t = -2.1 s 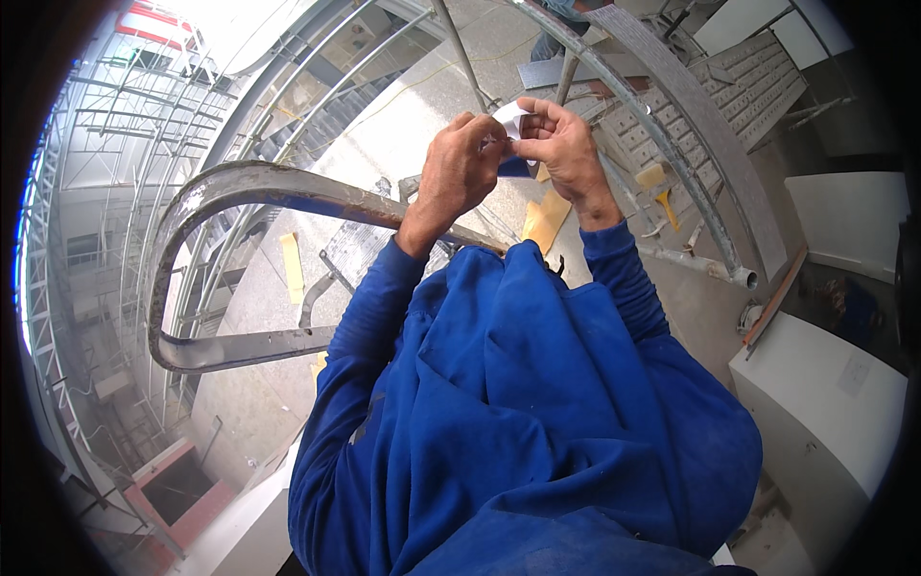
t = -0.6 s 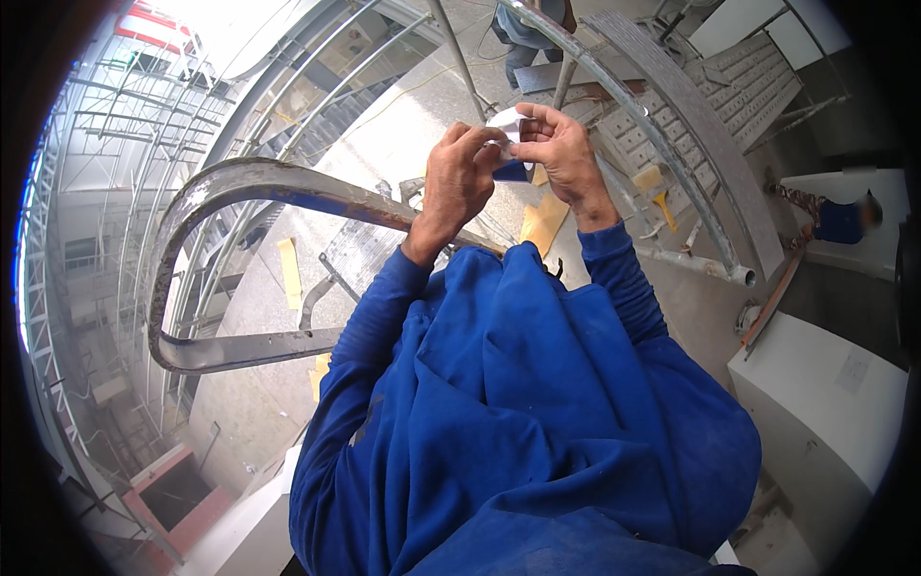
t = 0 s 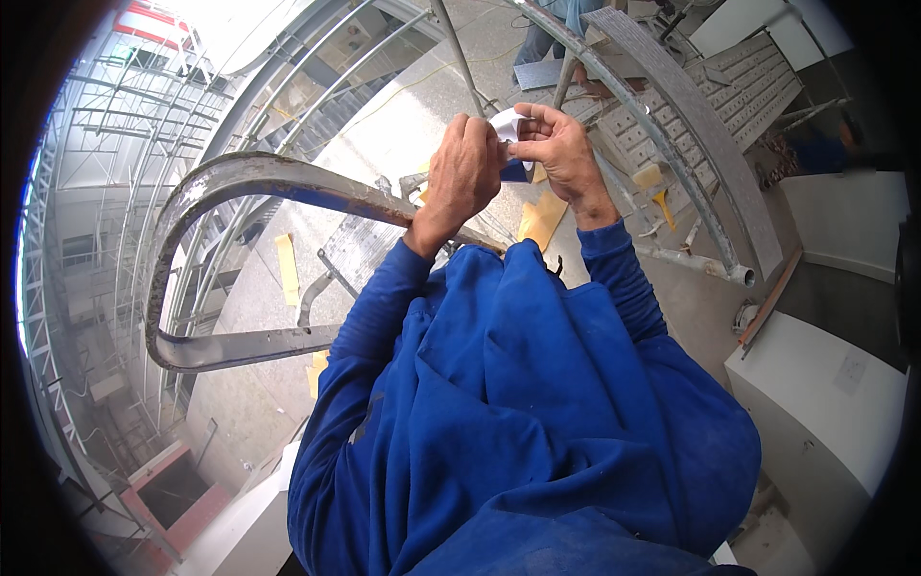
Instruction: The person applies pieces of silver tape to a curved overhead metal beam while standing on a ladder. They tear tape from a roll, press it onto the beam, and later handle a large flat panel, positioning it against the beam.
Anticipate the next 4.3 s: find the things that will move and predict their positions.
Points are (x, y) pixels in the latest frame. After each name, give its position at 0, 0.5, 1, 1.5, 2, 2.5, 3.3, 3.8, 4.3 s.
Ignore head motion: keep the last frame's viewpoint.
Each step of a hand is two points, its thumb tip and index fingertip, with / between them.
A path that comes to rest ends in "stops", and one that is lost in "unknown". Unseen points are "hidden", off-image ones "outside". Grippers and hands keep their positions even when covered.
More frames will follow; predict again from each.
roll of silver tape with white backing: (511, 148) (517, 157) (512, 152) (511, 146) (534, 140) (531, 137) (521, 136) stops
small crumpled tape scrap: hidden hidden hidden (477, 128) (480, 117) (468, 122) (454, 112) (448, 103) (430, 101)
left hand: (499, 147)/(490, 136) (505, 150)/(507, 144) (502, 144)/(498, 143) (483, 128)/(480, 129) (474, 116)/(479, 119) (460, 121)/(460, 121) (451, 117)/(450, 110) (437, 107)/(449, 107) (405, 99)/(434, 111)
right hand: (512, 145)/(516, 110) (512, 151)/(513, 115) (509, 151)/(510, 114) (521, 143)/(519, 106) (547, 136)/(545, 101) (547, 133)/(544, 96) (535, 132)/(532, 93) stops

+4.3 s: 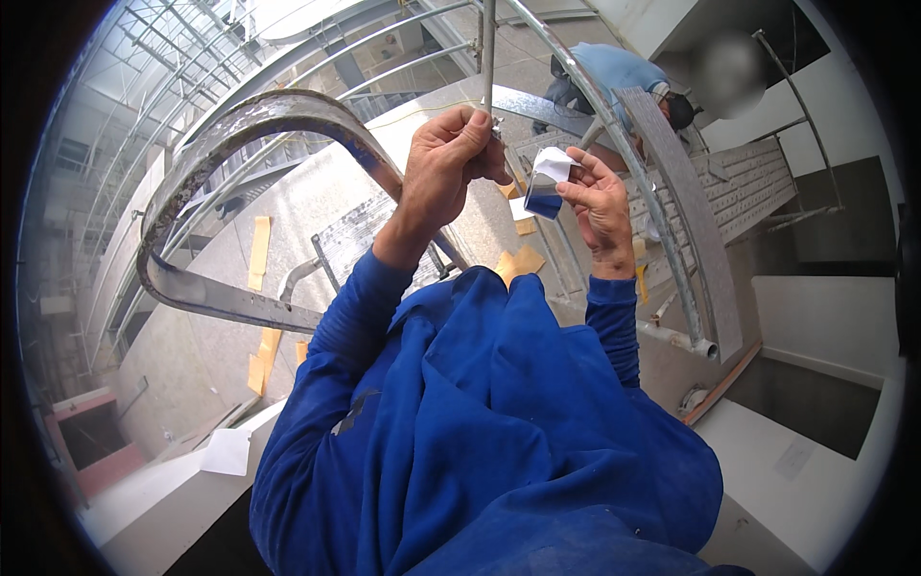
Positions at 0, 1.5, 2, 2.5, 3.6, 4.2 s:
roll of silver tape with white backing: (547, 184) (539, 188) (540, 187) (544, 187) (524, 184) (524, 177)
small crumpled tape scrap: (495, 124) (506, 134) (510, 131) (506, 141) hidden hidden
left hand: (476, 114)/(493, 134) (506, 149)/(510, 154) (505, 157)/(513, 151) (506, 149)/(494, 153) (506, 176)/(506, 172) (513, 177)/(517, 161)
right hand: (561, 186)/(567, 150) (553, 189)/(559, 155) (553, 189)/(559, 154) (557, 191)/(563, 155) (540, 170)/(544, 151) (543, 161)/(547, 142)

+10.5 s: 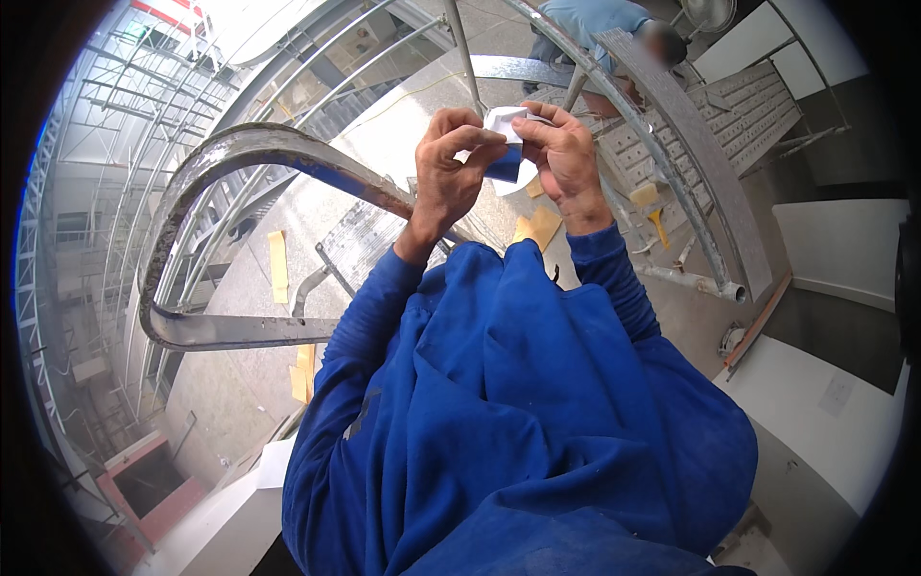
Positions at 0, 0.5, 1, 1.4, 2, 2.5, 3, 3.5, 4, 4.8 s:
roll of silver tape with white backing: (505, 148) (508, 145) (509, 124) (545, 59) outside outside hidden hidden hidden hidden
left hand: (502, 152)/(501, 141) (503, 151)/(505, 142) (505, 106)/(502, 98) (545, 33)/(544, 29) outside unknown
right hand: (520, 121)/(521, 106) (522, 115)/(522, 104) (526, 85)/(516, 78) (600, 24)/outside outside unknown

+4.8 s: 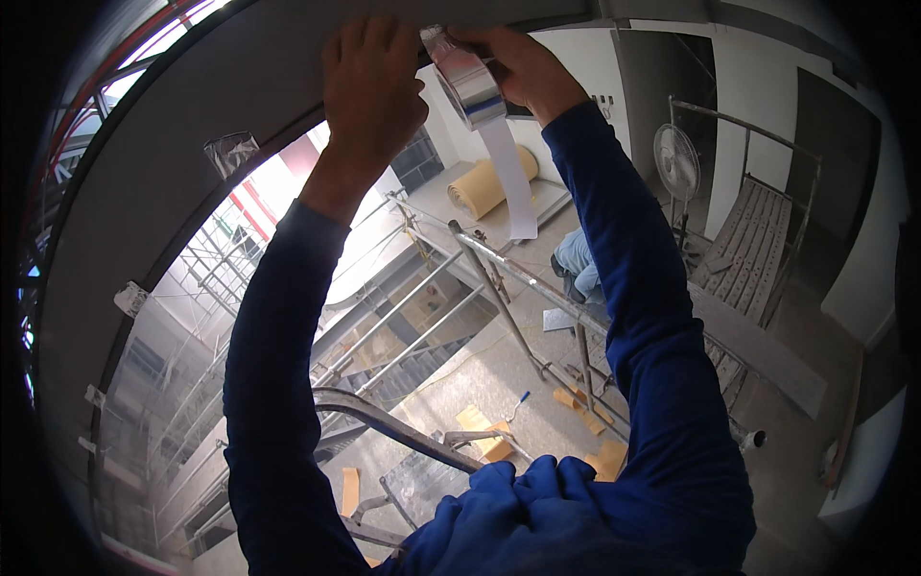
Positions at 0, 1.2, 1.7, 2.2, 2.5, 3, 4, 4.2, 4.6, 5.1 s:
roll of silver tape with white backing: (471, 89) (472, 100) (472, 102) (469, 103) (464, 103) (450, 97) (445, 99) (444, 102) (446, 105) (441, 124)
left hand: (414, 65)/(422, 33) (424, 59)/(437, 31) (426, 56)/(438, 26) (432, 50)/(440, 31) (439, 58)/(444, 41) (424, 83)/(425, 74) (438, 55)/(428, 28) (438, 53)/(432, 28) (445, 51)/(439, 26) (433, 58)/(433, 31)
right hand: (452, 28)/(449, 29) (458, 58)/(450, 64) (459, 61)/(453, 66) (454, 63)/(448, 69) (452, 65)/(447, 70) (444, 61)/(443, 70) (449, 62)/(444, 62) (451, 63)/(445, 61) (450, 59)/(445, 61) (443, 84)/(444, 90)

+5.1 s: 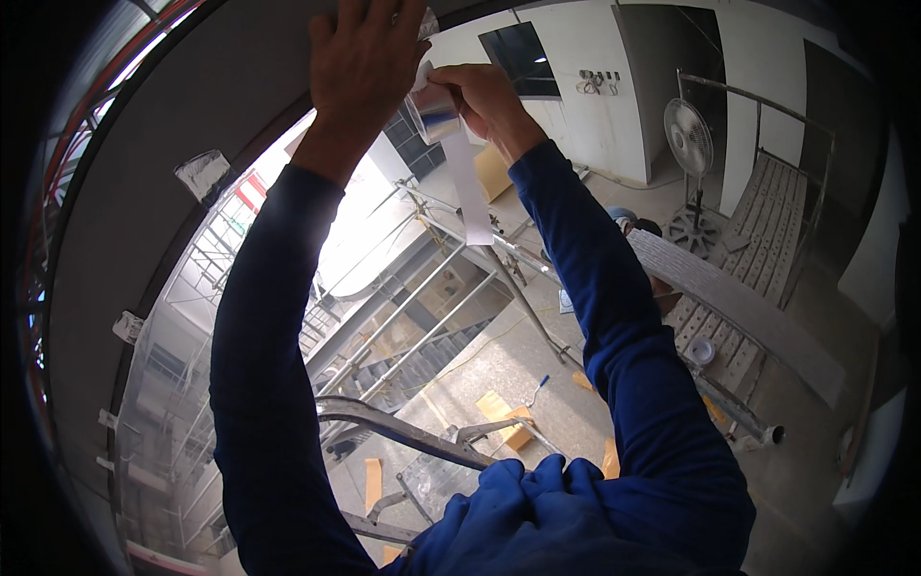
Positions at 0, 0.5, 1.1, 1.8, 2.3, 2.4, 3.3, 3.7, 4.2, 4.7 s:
roll of silver tape with white backing: (435, 111) (497, 172) (571, 271) (600, 331) (643, 359) (691, 352) (697, 271) (633, 286) (652, 308) (648, 332)
left hand: (414, 41)/(409, 12) (402, 38)/(408, 8) (402, 331)/(396, 310) (321, 414)/(298, 394) (297, 403)/(294, 398) (296, 402)/(294, 399) (294, 348)/(229, 287) outside outside outside
right hand: (433, 69)/(434, 74) (514, 138)/(502, 137) (593, 247)/(586, 236) (620, 310)/(617, 298) (669, 338)/(670, 327) (717, 331)/(718, 319) (718, 251)/(720, 238) (656, 266)/(661, 252) (674, 292)/(677, 278) (670, 316)/(673, 305)

